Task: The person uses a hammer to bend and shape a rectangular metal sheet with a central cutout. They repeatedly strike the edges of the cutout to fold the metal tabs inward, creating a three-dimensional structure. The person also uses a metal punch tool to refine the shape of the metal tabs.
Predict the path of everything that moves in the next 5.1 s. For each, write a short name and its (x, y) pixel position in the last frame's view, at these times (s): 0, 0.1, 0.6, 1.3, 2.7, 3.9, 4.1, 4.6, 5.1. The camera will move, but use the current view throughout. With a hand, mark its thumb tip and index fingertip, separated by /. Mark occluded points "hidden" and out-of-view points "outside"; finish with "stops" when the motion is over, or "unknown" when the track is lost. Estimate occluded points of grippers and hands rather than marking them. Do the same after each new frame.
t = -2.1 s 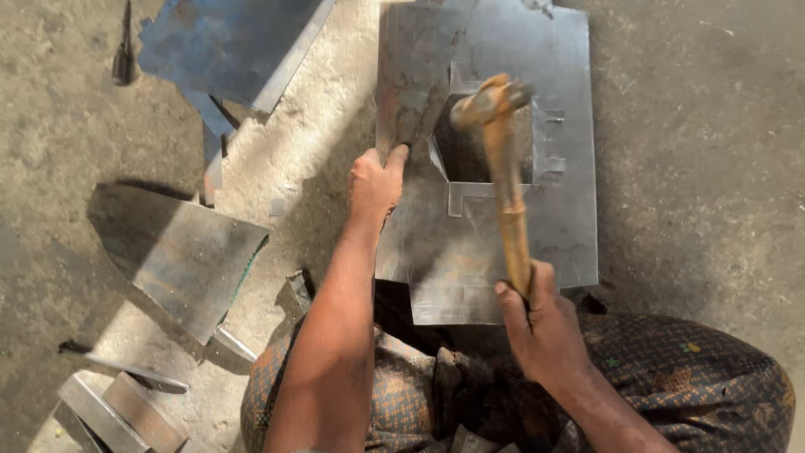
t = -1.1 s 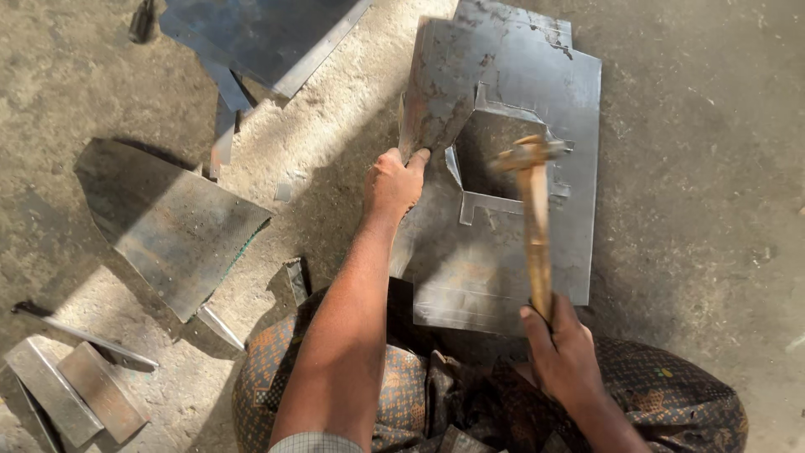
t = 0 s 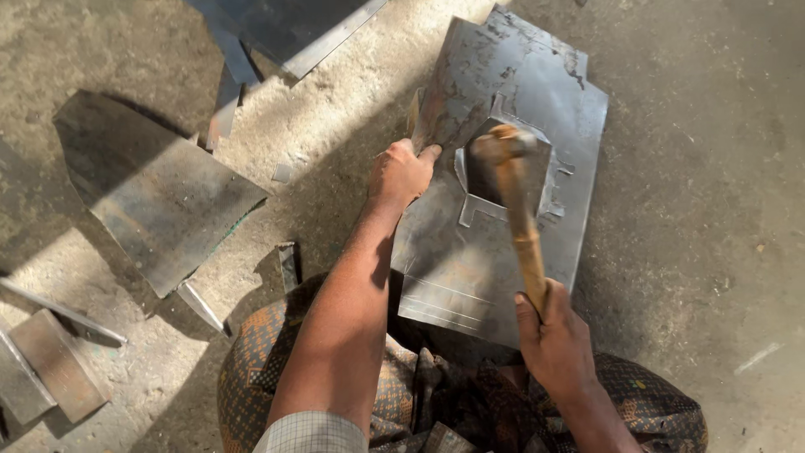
left hand: (438, 149)/(416, 154) (438, 148)/(416, 154) (438, 150)/(417, 157) (422, 149)/(387, 118) (421, 122)/(378, 128) (417, 122)/(386, 134) (412, 126)/(384, 137) stops
right hand: (520, 298)/(539, 285) (521, 298)/(542, 284) (514, 276)/(532, 274) (538, 300)/(536, 305) (510, 272)/(519, 242) (475, 279)/(501, 228) (498, 277)/(538, 228) (482, 273)/(506, 224) (485, 256)/(502, 203)

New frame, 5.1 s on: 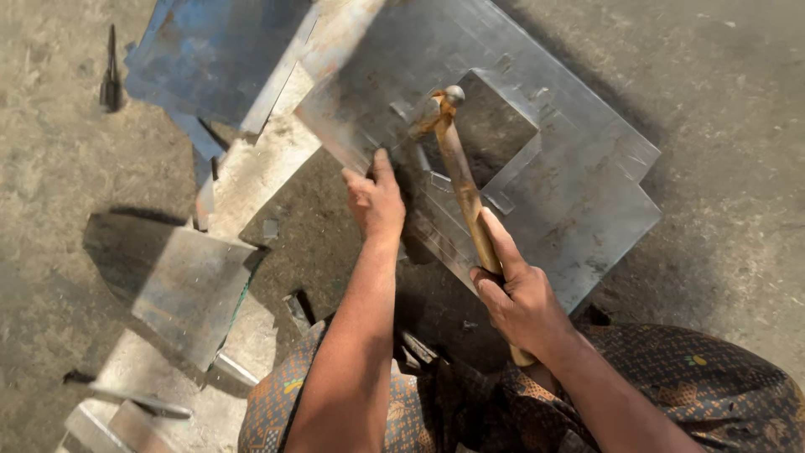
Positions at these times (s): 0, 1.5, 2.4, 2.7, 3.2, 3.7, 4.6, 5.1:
left hand: (382, 151)/(360, 164) (380, 152)/(359, 159) (381, 143)/(367, 154) (379, 142)/(365, 156) (387, 145)/(373, 158) (380, 139)/(367, 147) (393, 137)/(373, 149) (386, 132)/(375, 144)
right hand: (476, 280)/(485, 213) (494, 260)/(502, 204) (525, 287)/(545, 227) (500, 316)/(511, 258) (484, 290)/(489, 239) (486, 263)/(510, 205) (493, 272)/(508, 210) (488, 276)/(512, 213)

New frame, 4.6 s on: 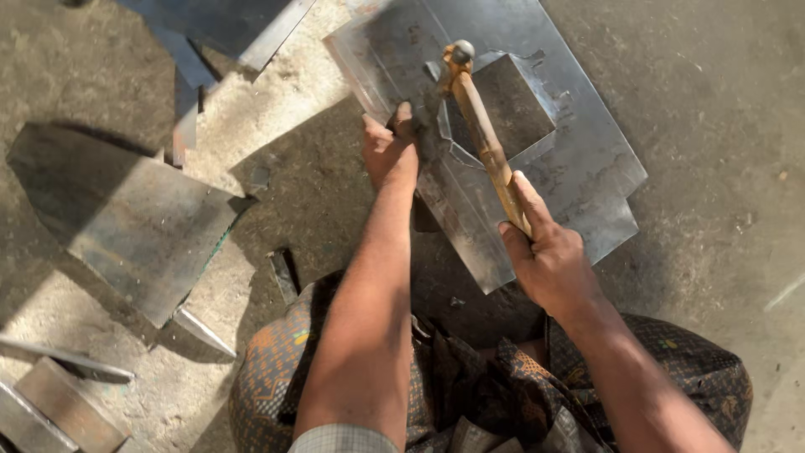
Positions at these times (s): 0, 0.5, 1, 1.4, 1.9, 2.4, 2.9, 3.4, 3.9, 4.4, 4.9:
left hand: (409, 102)/(375, 114) (402, 96)/(378, 110) (402, 93)/(380, 106) (405, 91)/(382, 104) (403, 95)/(380, 110) (409, 94)/(380, 105) (408, 98)/(383, 107) (406, 95)/(372, 107) (396, 74)/(363, 87) (404, 118)/(382, 129) (402, 91)/(380, 109)
right hand: (506, 234)/(522, 180) (517, 231)/(549, 173) (522, 244)/(549, 192) (521, 256)/(554, 201) (527, 268)/(550, 211) (516, 260)/(531, 205) (514, 237)/(528, 183) (504, 213)/(524, 155) (511, 252)/(520, 197) (503, 239)/(518, 187) (553, 215)/(557, 189)

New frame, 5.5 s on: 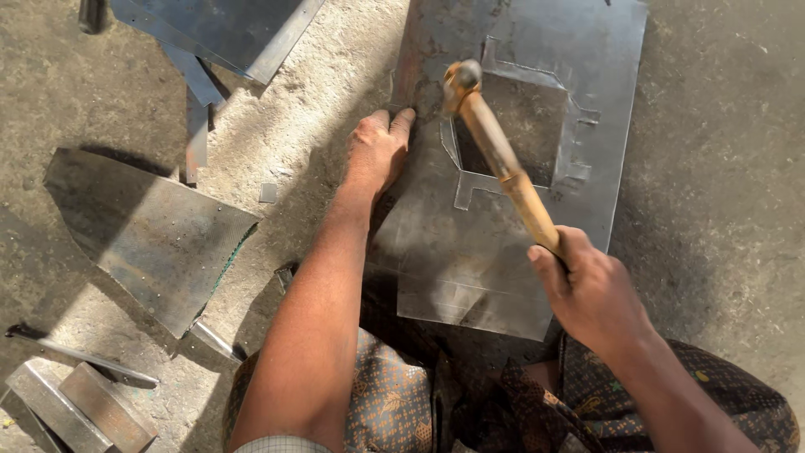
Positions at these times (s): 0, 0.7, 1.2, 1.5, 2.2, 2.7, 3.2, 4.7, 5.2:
left hand: (411, 108)/(399, 131) (410, 104)/(396, 120) (405, 104)/(391, 119) (404, 103)/(392, 118) (405, 104)/(393, 119) (404, 106)/(393, 121) (404, 104)/(394, 119) (362, 123)/(338, 149) (348, 153)/(354, 174)
right hand: (536, 252)/(547, 244) (543, 258)/(561, 260) (527, 268)/(546, 264) (531, 275)/(550, 268) (549, 300)/(568, 293) (531, 268)/(551, 261) (523, 242)/(543, 240) (603, 243)/(631, 222) (557, 245)/(564, 219)

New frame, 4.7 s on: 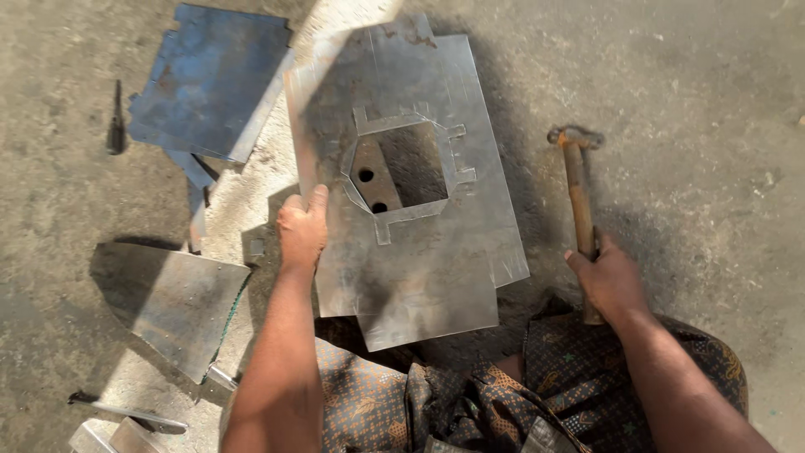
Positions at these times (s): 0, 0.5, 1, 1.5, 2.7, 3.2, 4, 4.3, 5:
left hand: (322, 186)/(312, 210) (312, 213)/(325, 228) (271, 222)/(279, 244) (276, 211)/(273, 225) (286, 202)/(290, 216) (287, 202)/(290, 217) (285, 206)/(288, 220) (288, 212)/(289, 225) (297, 215)/(299, 220)
right hand: (566, 251)/(594, 227) (510, 260)/(524, 235) (461, 258)/(466, 253) (406, 184)/(422, 183) (419, 167)/(431, 172) (411, 188)/(419, 191) (424, 179)/(434, 177) (411, 174)/(431, 183) (398, 145)/(412, 151)

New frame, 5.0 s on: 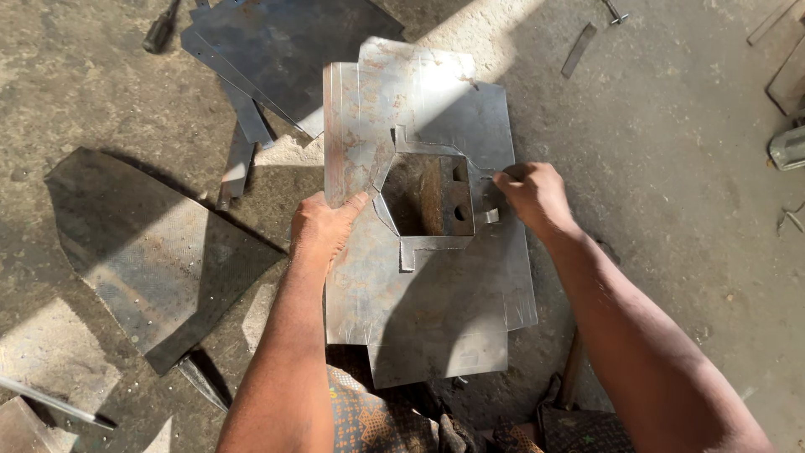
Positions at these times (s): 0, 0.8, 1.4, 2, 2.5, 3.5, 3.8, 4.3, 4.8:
left hand: (369, 198)/(347, 204) (366, 199)/(343, 205) (358, 213)/(332, 216) (459, 173)/(437, 184) (433, 179)/(424, 188) (456, 213)/(424, 226) (449, 218)/(438, 234) (437, 221)/(425, 232) (447, 222)/(424, 229)
right hand: (496, 177)/(498, 187) (488, 171)/(494, 178) (512, 191)/(518, 200) (475, 234)/(479, 221) (469, 238)/(472, 227) (470, 237)/(466, 229) stops

